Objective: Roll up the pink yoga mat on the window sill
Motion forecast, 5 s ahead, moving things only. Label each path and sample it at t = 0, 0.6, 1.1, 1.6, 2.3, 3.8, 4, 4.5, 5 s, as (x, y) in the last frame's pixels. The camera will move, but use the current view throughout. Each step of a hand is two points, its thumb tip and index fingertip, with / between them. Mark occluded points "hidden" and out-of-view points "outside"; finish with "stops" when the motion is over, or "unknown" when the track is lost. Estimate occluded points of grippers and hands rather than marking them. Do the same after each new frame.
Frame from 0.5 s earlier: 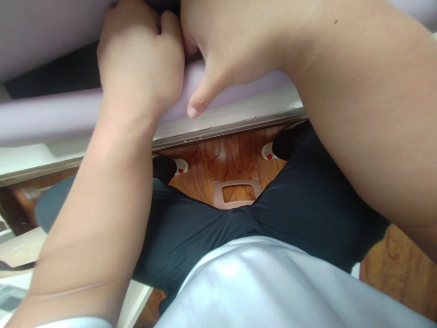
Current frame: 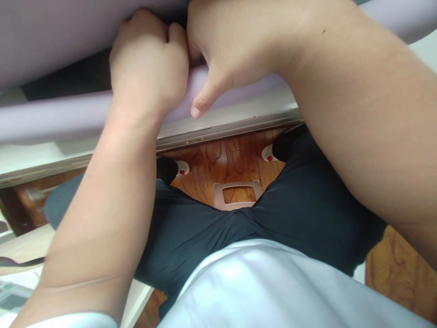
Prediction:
pink yoga mat: (109, 18) outside outside outside outside outside stops
right hand: (198, 118)/(199, 62) (200, 118)/(199, 76) (199, 117)/(199, 77) (198, 118)/(199, 84) (197, 120)/(199, 84) (194, 117)/(200, 83) (196, 119)/(198, 84) (196, 120)/(198, 89) (196, 120)/(199, 90)

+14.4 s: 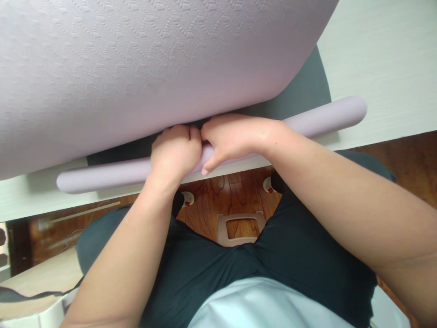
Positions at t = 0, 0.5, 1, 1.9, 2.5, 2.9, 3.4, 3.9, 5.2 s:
pink yoga mat: (189, 90) (189, 90) (189, 90) (188, 90) (189, 91) (189, 90) (188, 90) (189, 90) (173, 81)

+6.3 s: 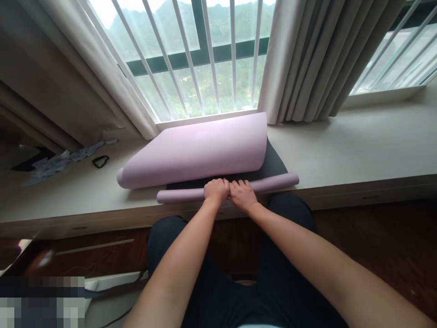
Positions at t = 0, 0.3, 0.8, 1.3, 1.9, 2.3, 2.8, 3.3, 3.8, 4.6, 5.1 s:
pink yoga mat: (213, 162) (212, 165) (215, 166) (218, 166) (224, 167) (227, 166) (225, 164) (218, 164) (218, 163) (214, 165) (210, 161)
left hand: (224, 180)/(223, 188) (225, 182)/(223, 190) (226, 183)/(224, 191) (226, 184)/(226, 190) (229, 196)/(227, 190) (231, 191)/(227, 193) (228, 188)/(226, 189) (226, 185)/(224, 188) (226, 184)/(224, 186) (226, 187)/(224, 189) (224, 182)/(224, 186)

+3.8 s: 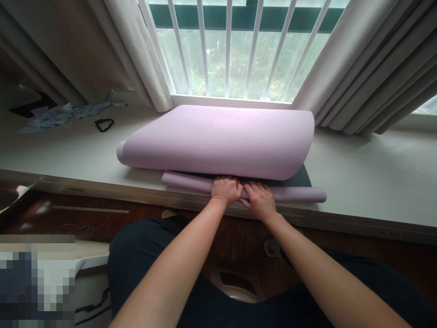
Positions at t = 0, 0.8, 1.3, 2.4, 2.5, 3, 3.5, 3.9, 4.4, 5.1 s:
pink yoga mat: (234, 158) (229, 158) (226, 153) (248, 130) (248, 125) (252, 133) (245, 146) (243, 150) (242, 150) (245, 154)
left hand: (238, 183)/(235, 184) (238, 187)/(234, 187) (238, 180)/(235, 185) (220, 113)/(228, 124) unknown

